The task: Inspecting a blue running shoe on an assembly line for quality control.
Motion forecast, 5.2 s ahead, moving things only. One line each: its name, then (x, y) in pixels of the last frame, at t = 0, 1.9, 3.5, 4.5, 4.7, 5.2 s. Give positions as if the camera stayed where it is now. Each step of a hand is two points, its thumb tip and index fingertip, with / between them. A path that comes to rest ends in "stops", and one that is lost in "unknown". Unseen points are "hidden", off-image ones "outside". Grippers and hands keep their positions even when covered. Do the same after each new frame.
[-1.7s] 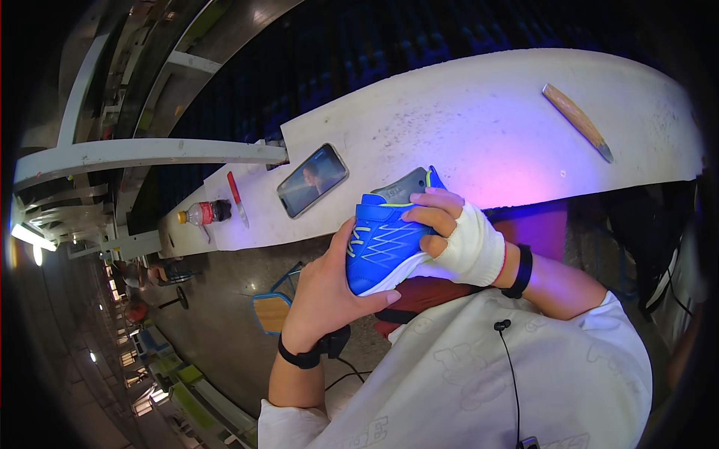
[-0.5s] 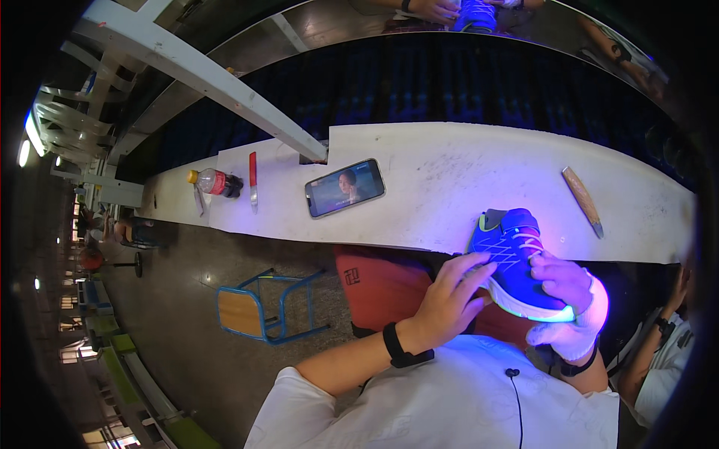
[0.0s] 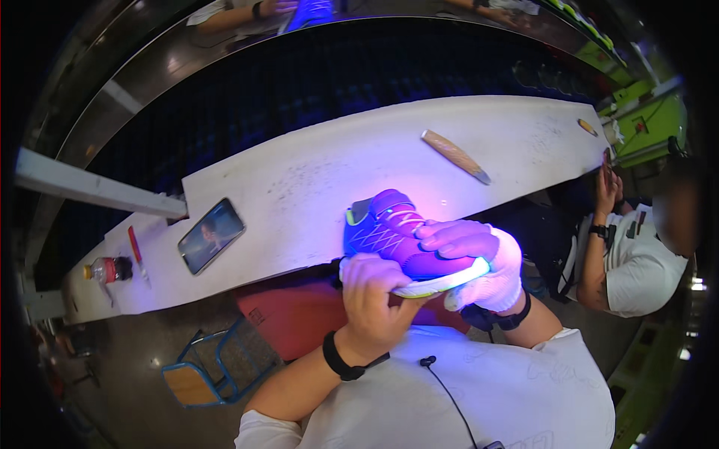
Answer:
blue running shoe: (404, 246) (335, 205) (323, 274) (327, 274) (330, 271) hidden
left hand: (433, 290)/(405, 281) (348, 254)/(310, 189) (318, 314)/(281, 286) (308, 313)/(270, 298) (305, 301)/(270, 285) (299, 273)/(259, 221)
right hand: (439, 313)/(440, 253) (415, 120)/(370, 126) (359, 309)/(347, 233) (366, 288)/(365, 237) (376, 288)/(365, 233) unknown

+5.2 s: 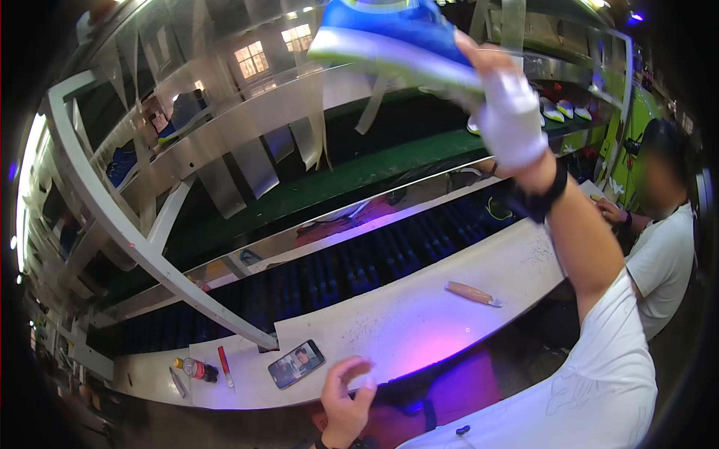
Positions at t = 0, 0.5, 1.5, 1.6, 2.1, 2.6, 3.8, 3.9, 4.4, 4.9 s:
left hand: (368, 371)/(346, 344) outside (367, 348)/(367, 367) (370, 346)/(369, 365) (380, 348)/(378, 359) (388, 349)/(383, 361) stops
right hand: (474, 90)/(458, 50) (397, 172)/(373, 166) (442, 327)/(445, 322) (441, 327)/(444, 322) (441, 325)/(444, 322) stops

